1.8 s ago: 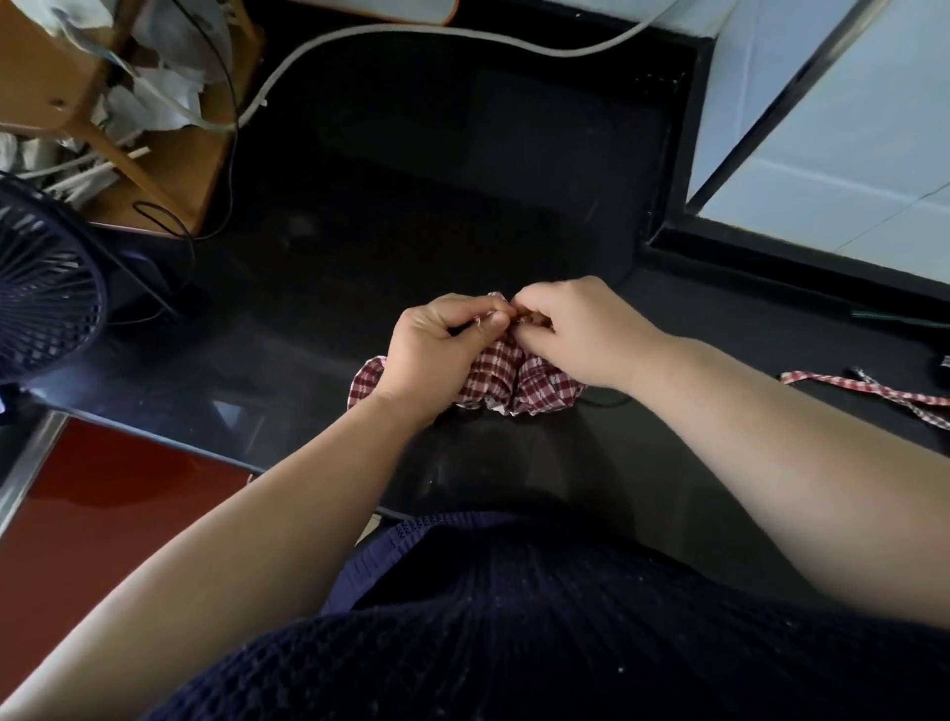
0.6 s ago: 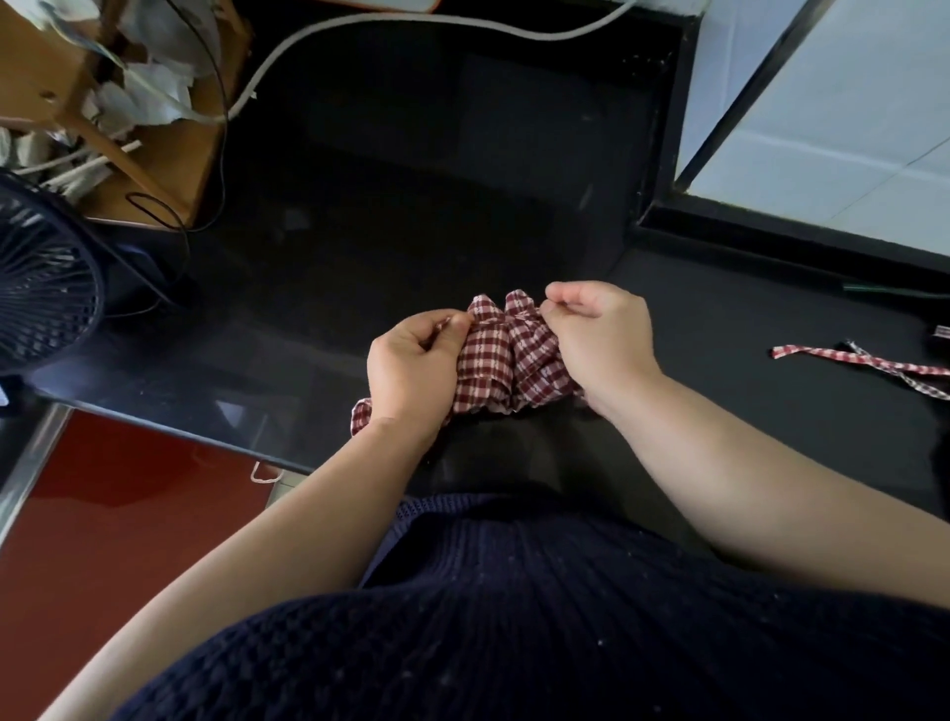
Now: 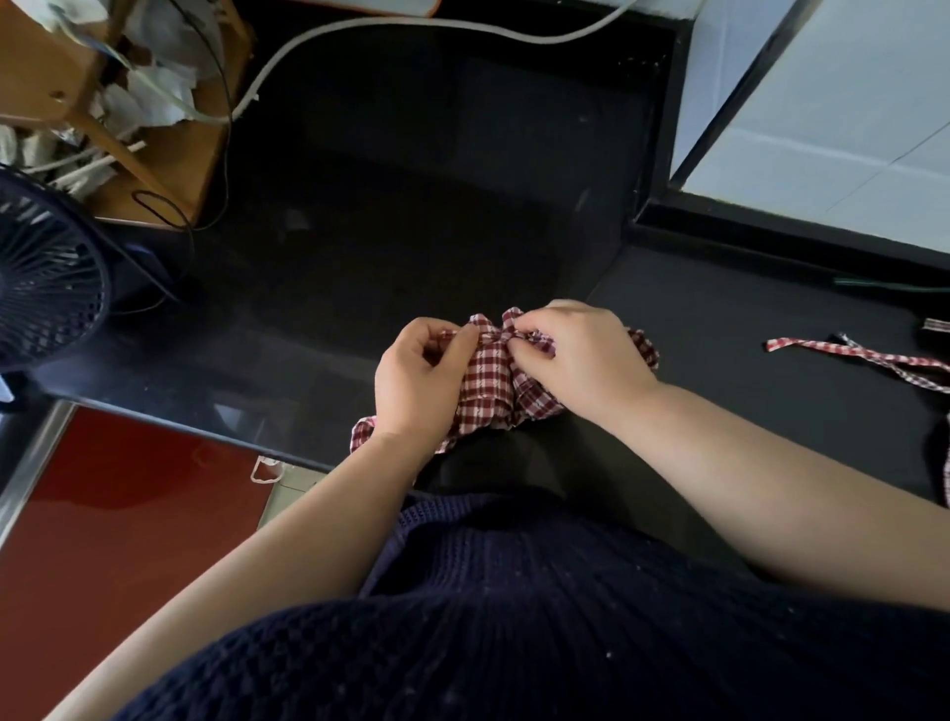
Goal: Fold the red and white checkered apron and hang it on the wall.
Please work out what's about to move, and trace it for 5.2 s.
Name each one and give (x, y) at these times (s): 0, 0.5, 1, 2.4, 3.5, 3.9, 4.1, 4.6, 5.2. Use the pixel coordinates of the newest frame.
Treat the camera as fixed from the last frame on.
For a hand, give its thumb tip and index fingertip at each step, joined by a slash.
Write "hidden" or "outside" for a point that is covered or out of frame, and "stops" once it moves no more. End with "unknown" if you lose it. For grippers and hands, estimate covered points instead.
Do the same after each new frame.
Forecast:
red and white checkered apron: (497, 379) (486, 367) (482, 375) (469, 379) (482, 385) (484, 389) (491, 379) (377, 257) (374, 279)
left hand: (470, 319)/(466, 335) (457, 321)/(452, 330) (452, 347)/(453, 341) (464, 375)/(475, 376) (412, 367)/(436, 362) (504, 400)/(459, 327) (498, 373)/(476, 349) (359, 224)/(353, 231) (366, 241)/(386, 267)
right hand: (508, 327)/(504, 310) (507, 331)/(511, 332) (508, 344)/(510, 338) (467, 391)/(494, 333) (530, 338)/(528, 320) (523, 330)/(507, 324) (541, 309)/(532, 286) (575, 268)/(578, 285) (367, 454)/(412, 386)

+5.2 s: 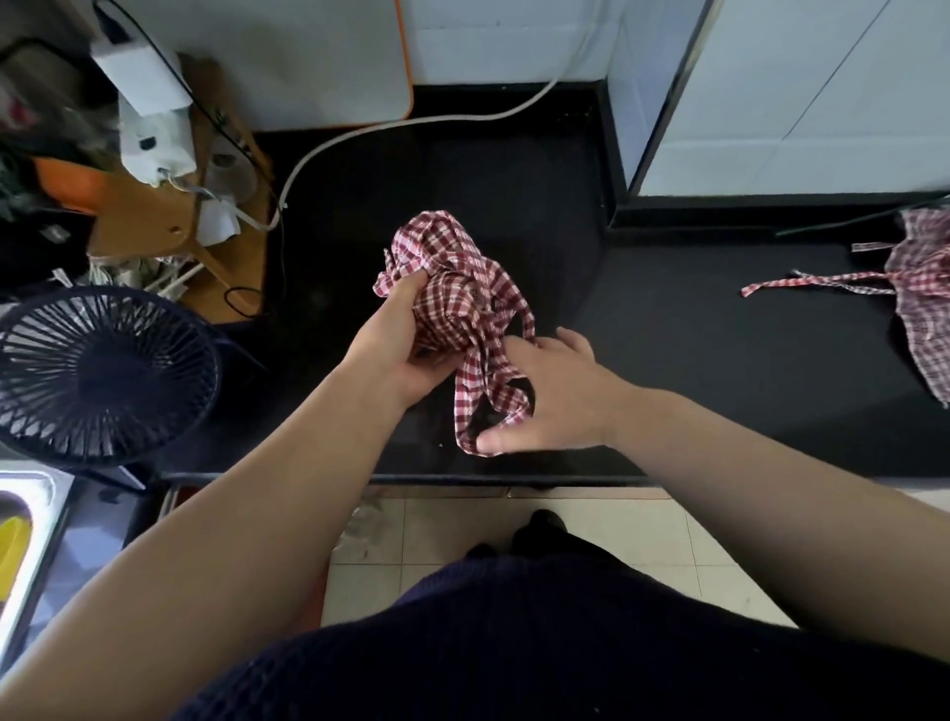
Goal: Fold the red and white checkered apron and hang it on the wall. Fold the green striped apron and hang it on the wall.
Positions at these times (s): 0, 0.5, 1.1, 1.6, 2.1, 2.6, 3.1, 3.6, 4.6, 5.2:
red and white checkered apron: (450, 300) (452, 313) (482, 344) (499, 364) (594, 315) outside hidden hidden hidden hidden
left hand: (439, 274)/(448, 294) (426, 295)/(443, 318) (479, 296)/(434, 223) (522, 237)/(537, 235) (610, 154)/(612, 153) outside unknown
right hand: (479, 430)/(494, 376) (512, 255)/(506, 279) (485, 232)/(477, 241) (534, 279)/(532, 268) (678, 200)/(673, 186) outside unknown

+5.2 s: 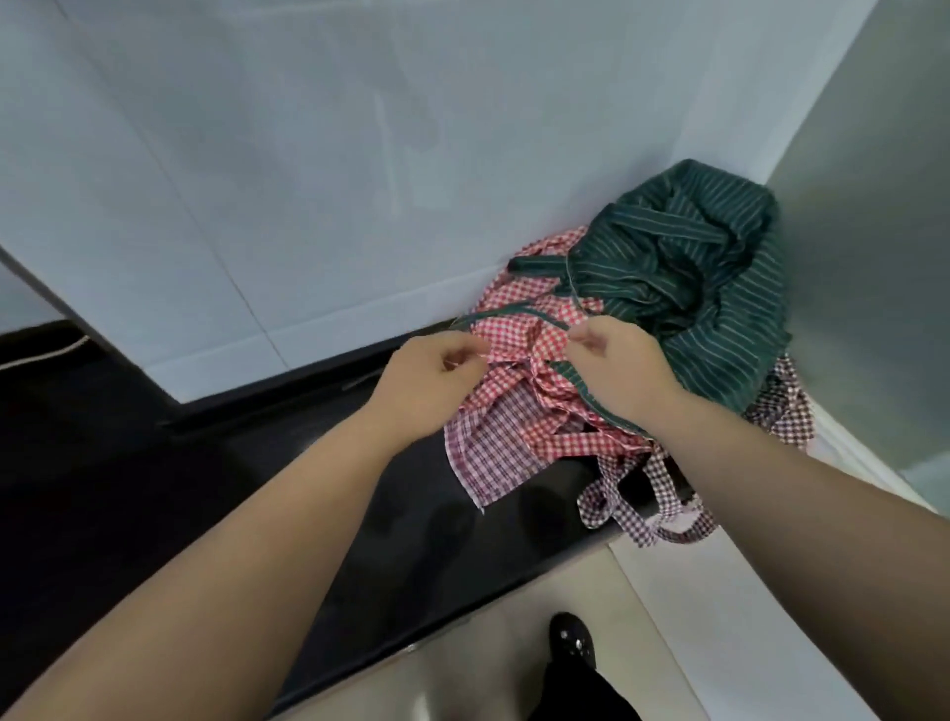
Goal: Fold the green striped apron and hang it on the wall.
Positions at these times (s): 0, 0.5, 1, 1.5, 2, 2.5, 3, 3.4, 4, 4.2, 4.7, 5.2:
green striped apron: (695, 279) (688, 281) (635, 263) (147, 679) outside outside outside outside outside outside outside outside
left hand: (490, 358)/(500, 348) (655, 321)/(612, 256) (485, 238)/(499, 225) outside outside outside outside outside outside outside outside outside
right hand: (569, 341)/(564, 332) (722, 276)/(738, 213) (601, 203)/(578, 190) (245, 469)/(233, 455) (144, 575)/(126, 565) outside outside outside outside outside outside outside

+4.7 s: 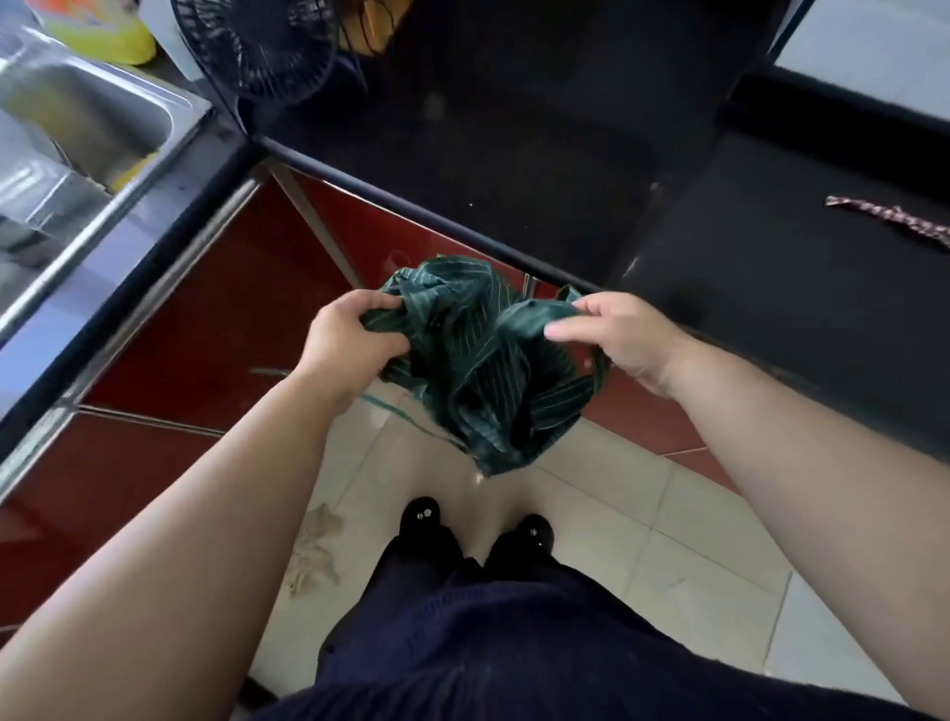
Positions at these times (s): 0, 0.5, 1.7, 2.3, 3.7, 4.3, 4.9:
green striped apron: (482, 357) (419, 351) (361, 263) (411, 314) (517, 442) (453, 433) (426, 412)
left hand: (404, 339)/(399, 302) (345, 269)/(348, 237) (231, 213)/(251, 194) (348, 388)/(369, 394) (416, 294)/(401, 291) (541, 173)/(502, 198) (430, 372)/(454, 362)
right hand: (540, 327)/(543, 330) (551, 298)/(561, 263) (492, 169)/(467, 157) (495, 187)/(483, 176) (722, 265)/(701, 232) (447, 275)/(466, 268) (543, 221)/(540, 234)

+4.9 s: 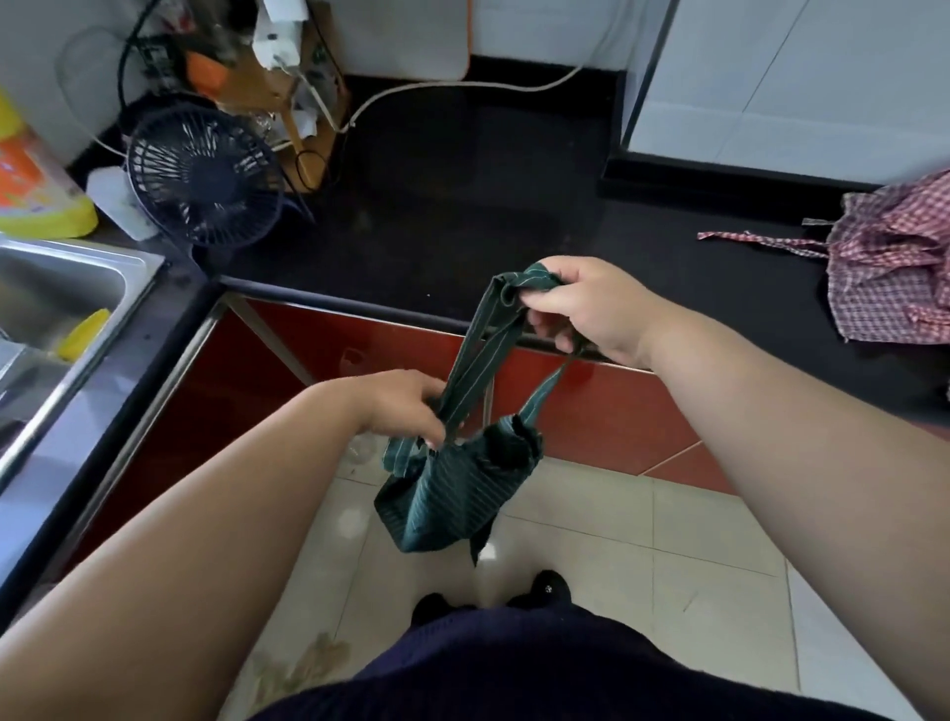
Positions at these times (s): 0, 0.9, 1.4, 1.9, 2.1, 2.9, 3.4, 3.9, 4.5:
green striped apron: (457, 479) (533, 471) (493, 398) (502, 440) (484, 446) (435, 400) (419, 317) (507, 239) (499, 238)
left hand: (447, 443)/(463, 430) (447, 366)/(447, 360) (301, 241)/(318, 247) (359, 211)/(388, 207) (385, 242)/(403, 217) (333, 224)/(312, 157) (321, 56)/outside (454, 2)/outside (460, 124)/(462, 104)
right hand: (517, 298)/(520, 308) (647, 271)/(617, 272) (617, 222)/(660, 158) (577, 204)/(577, 177) (547, 218)/(546, 175) (569, 175)/(564, 131) (549, 78)/outside (640, 0)/outside (584, 100)/(592, 70)

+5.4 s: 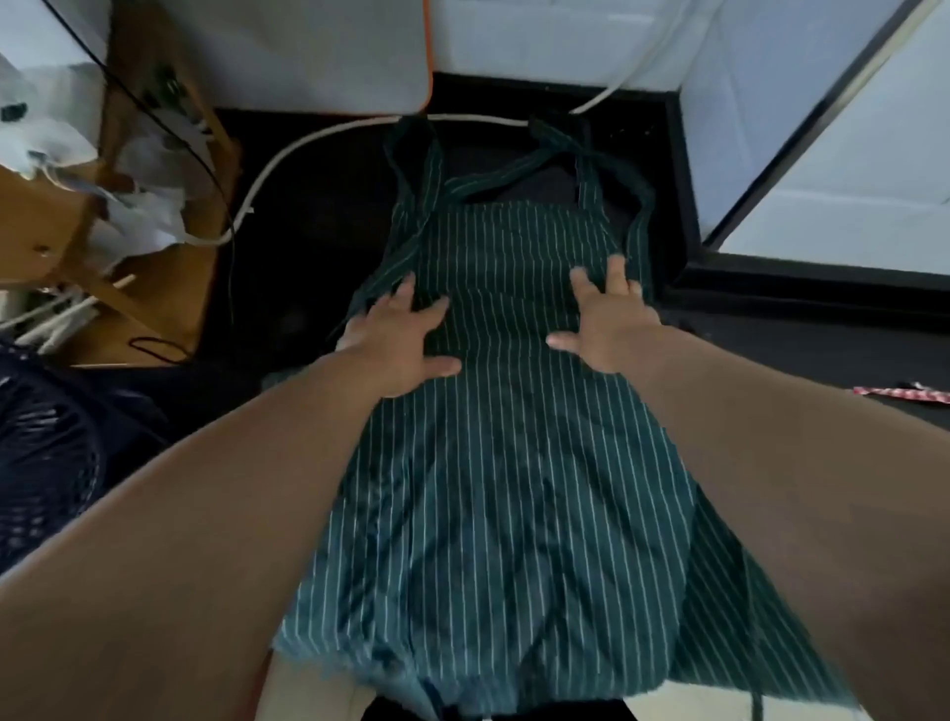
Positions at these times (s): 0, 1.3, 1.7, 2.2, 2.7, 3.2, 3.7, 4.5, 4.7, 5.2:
green striped apron: (512, 446) (503, 446) (485, 433) (482, 469) (476, 479) (535, 487) (564, 447) (596, 501) (604, 500) (614, 511)
left hand: (455, 354)/(444, 286) (345, 460)/(373, 463) (171, 441)/(166, 450) (234, 562)/(241, 550) (230, 635)/(215, 617) (410, 684)/(408, 552) (377, 617)/(353, 597) (407, 696)/(432, 693) outside/(470, 690) outside/(537, 692)
right hand: (557, 332)/(577, 260) (375, 464)/(399, 414) (363, 503)/(409, 405) (333, 598)/(379, 500) (387, 609)/(387, 504) (429, 506)/(424, 513) (506, 494)/(537, 466) (549, 653)/(556, 666) (579, 591)/(572, 578) outside/(537, 599)

